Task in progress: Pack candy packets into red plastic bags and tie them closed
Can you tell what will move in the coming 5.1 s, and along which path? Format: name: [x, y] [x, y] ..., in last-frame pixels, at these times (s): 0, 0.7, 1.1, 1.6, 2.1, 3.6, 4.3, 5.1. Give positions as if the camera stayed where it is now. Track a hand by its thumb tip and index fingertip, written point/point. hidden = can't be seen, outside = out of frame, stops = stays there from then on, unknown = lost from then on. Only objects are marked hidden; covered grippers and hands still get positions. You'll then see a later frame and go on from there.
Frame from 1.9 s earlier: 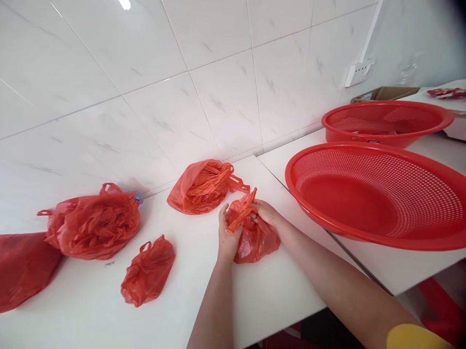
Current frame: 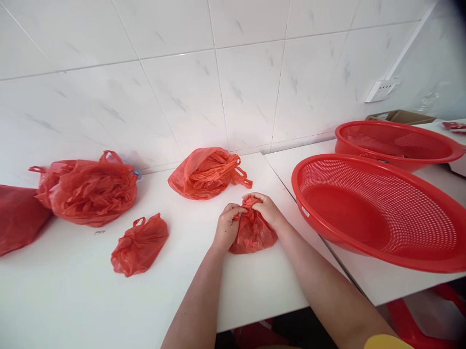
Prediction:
filled red plastic bag: [252, 231] [245, 217] [249, 220] [216, 224] [142, 251] [133, 259] stops
thin red plastic bag: hidden hidden hidden hidden hidden [175, 138] [250, 201] [264, 193]
left hand: [240, 215]/[250, 213] [203, 205]/[210, 208] [242, 215]/[224, 194] [206, 220]/[209, 210] [171, 249]/[157, 234] [154, 135]/[147, 130] [249, 225]/[259, 224] [232, 194]/[225, 182]
right hand: [250, 206]/[244, 198] [272, 188]/[275, 186] [252, 198]/[250, 200] [242, 205]/[242, 205] [243, 206]/[240, 208] [247, 202]/[244, 205] [258, 187]/[252, 192] [256, 192]/[257, 194]

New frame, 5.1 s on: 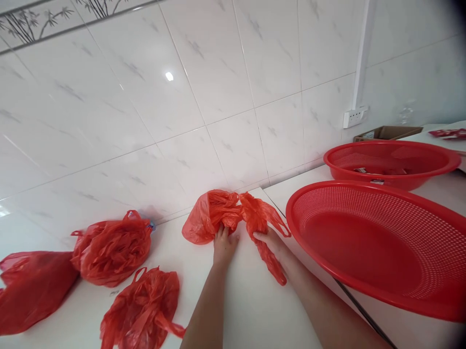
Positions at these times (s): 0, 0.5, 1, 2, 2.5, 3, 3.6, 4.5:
thin red plastic bag: [262, 233] [243, 253] [236, 244] [248, 263] [264, 259] [251, 261] [245, 274] [235, 260]
left hand: [236, 235]/[229, 224] [245, 255]/[241, 250] [200, 265]/[199, 267] [208, 269]/[207, 270] [221, 265]/[219, 269] [184, 280]/[167, 268] [202, 262]/[198, 271] [207, 257]/[187, 248]
right hand: [254, 233]/[256, 234] [239, 262]/[241, 263] [258, 234]/[259, 233] [253, 240]/[255, 222] [242, 250]/[243, 246] [243, 266]/[243, 262] [246, 260]/[244, 258] [266, 224]/[268, 232]

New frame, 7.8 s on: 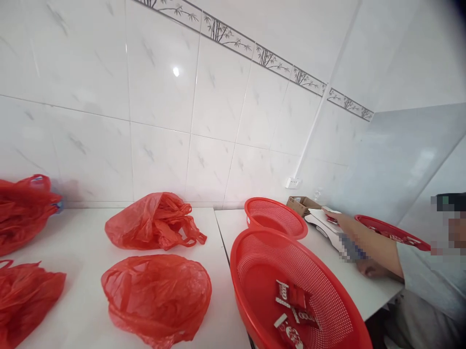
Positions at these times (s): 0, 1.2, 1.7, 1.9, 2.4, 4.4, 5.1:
thin red plastic bag: [157, 297] [176, 297] [179, 307] [190, 314] [184, 299] [173, 299] [174, 297]
handful of candy packets: [293, 306] [293, 306] [293, 306] [293, 306] [293, 306] [281, 287] [272, 277]

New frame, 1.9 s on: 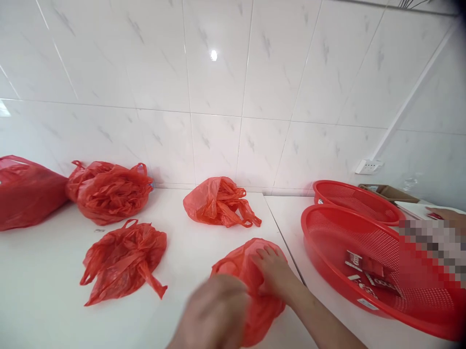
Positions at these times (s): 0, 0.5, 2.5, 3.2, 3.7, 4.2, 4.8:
thin red plastic bag: [250, 283] [244, 269] [236, 267] [237, 265] [239, 266] [241, 266] [241, 269]
handful of candy packets: [367, 273] [367, 273] [370, 290] [349, 274] [347, 259] [345, 244] [263, 249]
left hand: [221, 291]/[222, 277] [211, 271]/[227, 252] [204, 240]/[203, 240] [208, 242]/[207, 241] unknown
right hand: [262, 293]/[251, 261] [272, 267]/[259, 257] [369, 281]/[359, 269] [344, 280]/[340, 265] unknown

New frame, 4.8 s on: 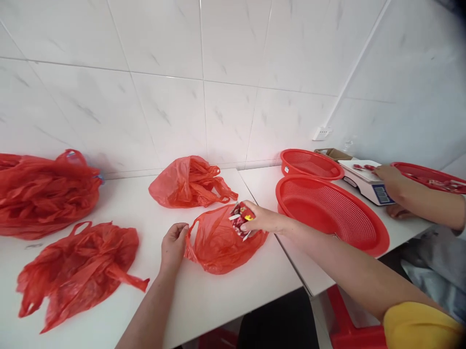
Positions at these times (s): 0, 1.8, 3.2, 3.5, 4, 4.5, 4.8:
thin red plastic bag: [224, 240] [225, 239] [214, 222] stops
handful of candy packets: [242, 220] [223, 234] [208, 217] [216, 213] [213, 211] stops
left hand: [189, 225]/[189, 227] [191, 229]/[189, 229] [184, 226]/[190, 222] [213, 218]/[210, 206] [207, 220]/[210, 210] [203, 219]/[205, 209] [203, 219]/[202, 207]
right hand: [243, 232]/[235, 210] [315, 207]/[328, 210] [220, 217]/[222, 204] [225, 216]/[222, 199] [219, 214]/[225, 197] [222, 211]/[229, 219] [224, 209]/[231, 217]

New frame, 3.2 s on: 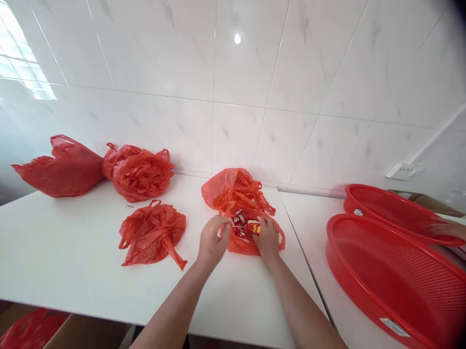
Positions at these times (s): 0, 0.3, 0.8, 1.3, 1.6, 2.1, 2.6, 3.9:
left hand: [226, 227]/[230, 225] [250, 230]/[248, 218] [243, 230]/[246, 221] [240, 227]/[243, 219] [239, 227]/[240, 216] [243, 225]/[229, 208] [249, 231]/[241, 213] [243, 227]/[236, 212]
right hand: [254, 231]/[258, 219] [259, 232]/[260, 214] [254, 228]/[263, 213] [259, 226]/[264, 237] [260, 225]/[266, 236] [255, 227]/[254, 229] [255, 227]/[263, 236] [254, 227]/[255, 225]

